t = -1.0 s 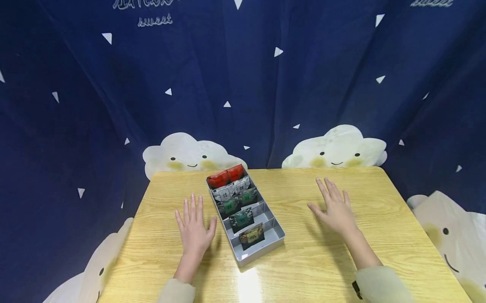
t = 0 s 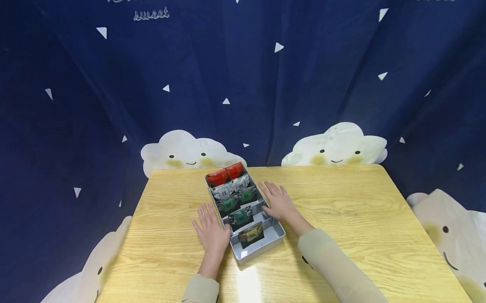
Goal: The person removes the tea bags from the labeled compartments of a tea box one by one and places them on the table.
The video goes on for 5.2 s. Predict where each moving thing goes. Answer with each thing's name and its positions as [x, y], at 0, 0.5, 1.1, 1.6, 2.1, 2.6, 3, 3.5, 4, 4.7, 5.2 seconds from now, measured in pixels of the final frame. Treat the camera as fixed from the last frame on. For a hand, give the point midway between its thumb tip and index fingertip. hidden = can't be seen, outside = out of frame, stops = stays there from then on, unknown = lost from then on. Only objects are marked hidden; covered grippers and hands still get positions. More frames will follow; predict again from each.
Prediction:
gray compartment tea box: [245, 215] [245, 214] [255, 214] [270, 216] [282, 220] [294, 224] [301, 228] [309, 234] [315, 238] [317, 241] [319, 239]
yellow-label tea bag: [251, 235] [251, 235] [259, 237] [272, 241] [285, 247] [294, 253] [302, 258] [309, 265] [315, 270] [318, 273] [319, 273]
teal-label tea bag: [241, 218] [241, 218] [250, 219] [263, 222] [276, 226] [287, 231] [295, 235] [302, 241] [308, 245] [312, 247] [312, 245]
green-label tea bag: [229, 205] [229, 205] [239, 204] [252, 206] [266, 208] [278, 212] [285, 216] [291, 220] [297, 223] [300, 226] [301, 225]
left hand: [220, 212] [222, 214] [232, 213] unknown
right hand: [262, 195] [263, 195] [274, 197] [289, 202] [304, 208] [316, 214] [325, 219] [333, 224] [339, 228] [343, 231] [343, 231]

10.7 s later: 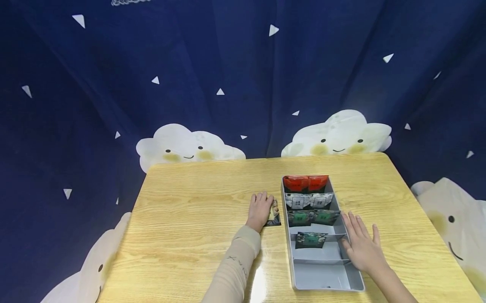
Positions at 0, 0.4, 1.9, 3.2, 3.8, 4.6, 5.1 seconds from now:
teal-label tea bag: [311, 240] [311, 240] [311, 240] hidden hidden [319, 242] [321, 239]
left hand: [273, 200] [275, 201] [280, 198] [329, 239] [327, 237] [325, 238] [325, 233]

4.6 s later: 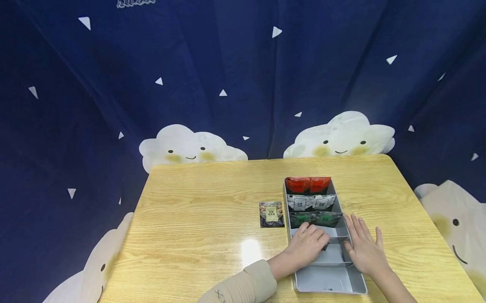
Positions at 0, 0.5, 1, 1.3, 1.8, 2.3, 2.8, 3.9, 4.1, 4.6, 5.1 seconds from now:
teal-label tea bag: [321, 244] [323, 241] [313, 223] [301, 221] [267, 212] [248, 214] [246, 217] [251, 215] [251, 215] [251, 215] [246, 214]
left hand: [327, 240] [327, 235] [314, 216] [301, 212] [269, 205] [251, 206] [252, 207] [257, 202] [256, 202] [256, 201] [264, 196]

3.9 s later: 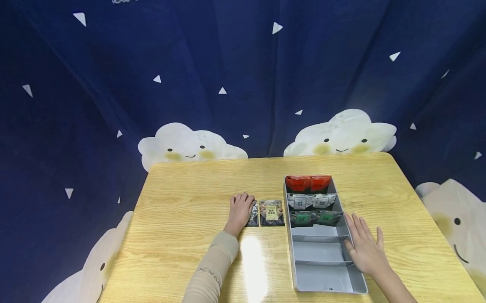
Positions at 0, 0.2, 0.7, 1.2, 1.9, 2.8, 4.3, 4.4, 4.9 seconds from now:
green-label tea bag: [303, 218] [303, 218] [303, 218] [303, 218] [303, 218] [312, 221] [312, 214] [312, 210] [294, 201]
left hand: [257, 201] [256, 201] [256, 200] [264, 195] [298, 205] [313, 214] [313, 209] [312, 206] [291, 195]

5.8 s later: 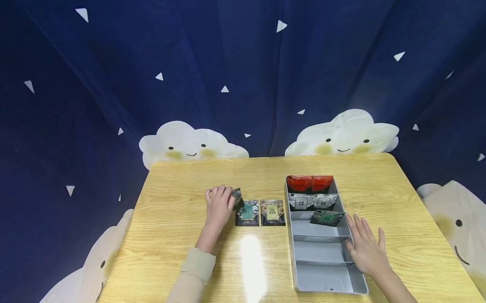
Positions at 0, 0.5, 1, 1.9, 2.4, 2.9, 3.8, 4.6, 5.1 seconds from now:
green-label tea bag: [235, 199] [226, 211] [226, 213] [228, 213] [228, 213] [222, 214] stops
left hand: [235, 193] [226, 200] [227, 202] [229, 202] [228, 199] [248, 192] [320, 209] [335, 215] [334, 215]

